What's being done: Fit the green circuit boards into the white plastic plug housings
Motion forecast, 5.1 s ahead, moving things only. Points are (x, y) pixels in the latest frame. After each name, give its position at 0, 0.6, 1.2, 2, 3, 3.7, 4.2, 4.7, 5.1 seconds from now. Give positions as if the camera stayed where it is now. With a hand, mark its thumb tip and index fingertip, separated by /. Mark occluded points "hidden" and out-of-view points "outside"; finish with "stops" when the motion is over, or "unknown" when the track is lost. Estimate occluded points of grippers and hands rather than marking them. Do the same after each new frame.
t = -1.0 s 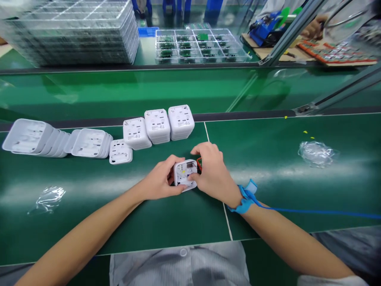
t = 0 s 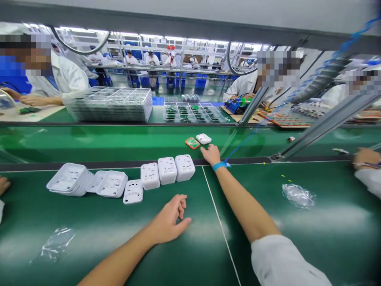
green circuit board with orange rim: hidden (283, 140) (283, 140) (283, 140) (283, 140) (253, 138) (235, 145) (209, 213) (189, 240)
left hand: (187, 220)/(189, 201) (193, 230)/(198, 216) (193, 232)/(197, 220) (194, 234)/(193, 222) (193, 231)/(194, 222) (195, 226)/(199, 213) (193, 226)/(198, 214) (193, 225)/(196, 215) (187, 211)/(198, 212)
right hand: (200, 146)/(202, 146) (197, 154)/(198, 156) (197, 154)/(198, 156) (196, 154)/(197, 155) (196, 154)/(197, 155) (248, 141)/(254, 139) (231, 148)/(243, 138) (210, 223)/(214, 201) (210, 224)/(205, 208)

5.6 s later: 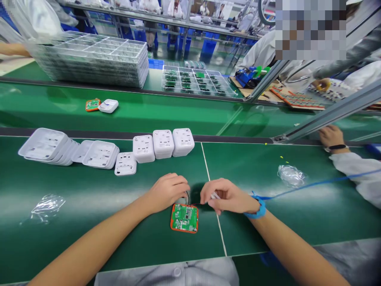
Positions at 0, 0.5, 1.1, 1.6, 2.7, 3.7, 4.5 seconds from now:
green circuit board with orange rim: (185, 218) (185, 218) (184, 212) (183, 213) (186, 214) (219, 185) (219, 185)
white plastic plug housing: (143, 145) (143, 145) (143, 145) (143, 145) (143, 145) (142, 147) (186, 201)
left hand: (186, 191)/(188, 191) (182, 186)/(187, 185) (187, 186)/(190, 186) (185, 187)/(189, 183) (183, 188)/(191, 187) (141, 157)/(144, 144) (185, 183)/(178, 198)
right hand: (209, 203)/(207, 203) (197, 194)/(193, 190) (206, 188)/(202, 198) (205, 187)/(195, 185) (194, 186)/(193, 189) (201, 185)/(207, 181) (196, 197)/(188, 196)

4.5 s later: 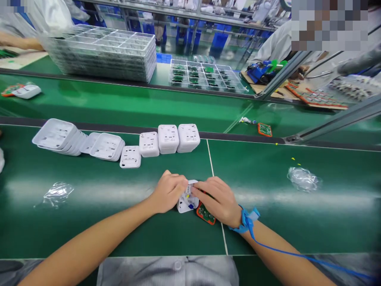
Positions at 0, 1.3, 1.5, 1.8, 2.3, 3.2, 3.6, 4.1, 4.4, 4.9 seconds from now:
green circuit board with orange rim: (206, 213) (206, 213) (206, 213) (206, 213) (206, 213) (206, 213) (206, 213) (221, 168) (228, 148) (167, 118)
white plastic plug housing: (188, 197) (196, 189) (195, 188) (195, 188) (196, 189) (199, 192) (198, 192) (196, 190) (213, 124) (166, 106)
green circuit board with orange rim: (265, 130) (265, 130) (265, 130) (265, 130) (265, 130) (265, 130) (265, 130) (265, 130) (265, 130) (169, 117)
left hand: (188, 179)/(181, 193) (188, 176)/(191, 179) (188, 173)/(191, 178) (188, 173)/(191, 179) (188, 174)/(190, 178) (188, 176)/(191, 179) (188, 176)/(191, 179) (189, 182)/(190, 173) (194, 194)/(193, 183) (179, 188)/(188, 182)
right hand: (199, 193)/(191, 192) (194, 186)/(192, 194) (193, 187)/(191, 191) (193, 187)/(191, 194) (192, 187)/(196, 196) (196, 199)/(195, 194) (195, 194)/(194, 196) (193, 195)/(190, 182) (214, 134)/(218, 129) (178, 129)/(180, 111)

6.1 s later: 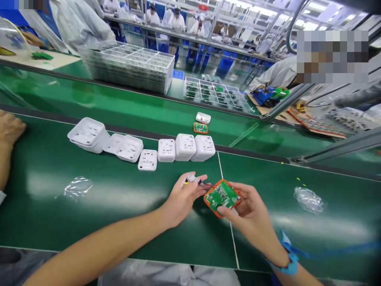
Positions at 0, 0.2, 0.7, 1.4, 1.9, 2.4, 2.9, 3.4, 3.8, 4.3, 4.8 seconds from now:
green circuit board with orange rim: (222, 199) (203, 216) (197, 221) (200, 222) (201, 219) (199, 224) (199, 223) (199, 226) (203, 221) (217, 221) (213, 214)
white plastic plug housing: (186, 143) (186, 143) (186, 143) (186, 143) (186, 143) (186, 143) (186, 143) (186, 143) (186, 142) (182, 172) (190, 200)
left hand: (199, 180)/(197, 175) (206, 183)/(200, 176) (210, 187)/(201, 183) (213, 198)/(207, 191) (205, 193)/(205, 189) (208, 197)/(208, 193) (210, 199)/(208, 193) (210, 199)/(210, 188) (191, 153)/(196, 141) (188, 166)/(188, 166) (194, 180)/(194, 188)
right hand: (220, 207)/(229, 186) (207, 223)/(212, 209) (206, 198)/(206, 198) (208, 192)/(214, 190) (214, 192)/(210, 188) (214, 195)/(209, 195) (214, 197)/(210, 196) (215, 197)/(210, 196) (214, 193)/(221, 189) (215, 189)/(216, 189) (201, 192)/(196, 195)

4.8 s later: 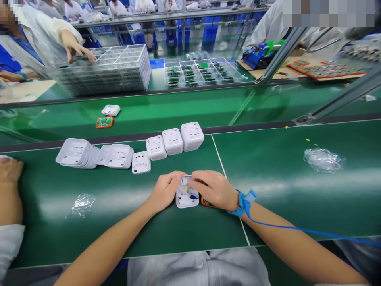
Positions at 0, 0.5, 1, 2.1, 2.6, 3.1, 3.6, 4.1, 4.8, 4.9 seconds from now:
green circuit board with orange rim: (208, 202) (208, 202) (208, 202) (208, 202) (204, 162) (201, 133) (200, 115) (181, 113) stops
white plastic plug housing: (187, 192) (187, 183) (190, 186) (191, 186) (192, 187) (198, 183) (208, 105) (194, 108) stops
left hand: (183, 173)/(187, 180) (189, 184)/(188, 171) (198, 209)/(190, 173) (197, 207)/(189, 171) (196, 207)/(190, 171) (197, 205)/(191, 164) (189, 195)/(191, 176) (189, 193)/(190, 194) (195, 202)/(191, 199) (196, 205)/(198, 198)
right hand: (193, 183)/(189, 187) (189, 189)/(188, 180) (193, 183)/(192, 189) (198, 189)/(199, 186) (198, 182)/(199, 187) (202, 187)/(197, 174) (207, 109)/(209, 110) (204, 119)/(202, 123) (200, 124)/(202, 128) (200, 124)/(202, 128)

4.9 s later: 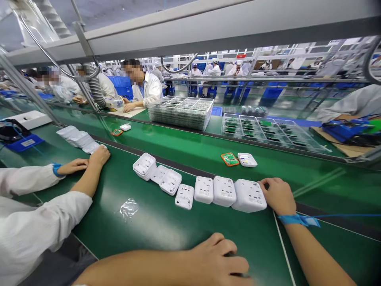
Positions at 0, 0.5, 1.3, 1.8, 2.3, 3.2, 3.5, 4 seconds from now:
left hand: outside/(250, 285) outside/(242, 281) outside/(247, 275) outside/(254, 275) outside/(244, 279) outside/(244, 281) outside/(245, 282) outside/(249, 282)

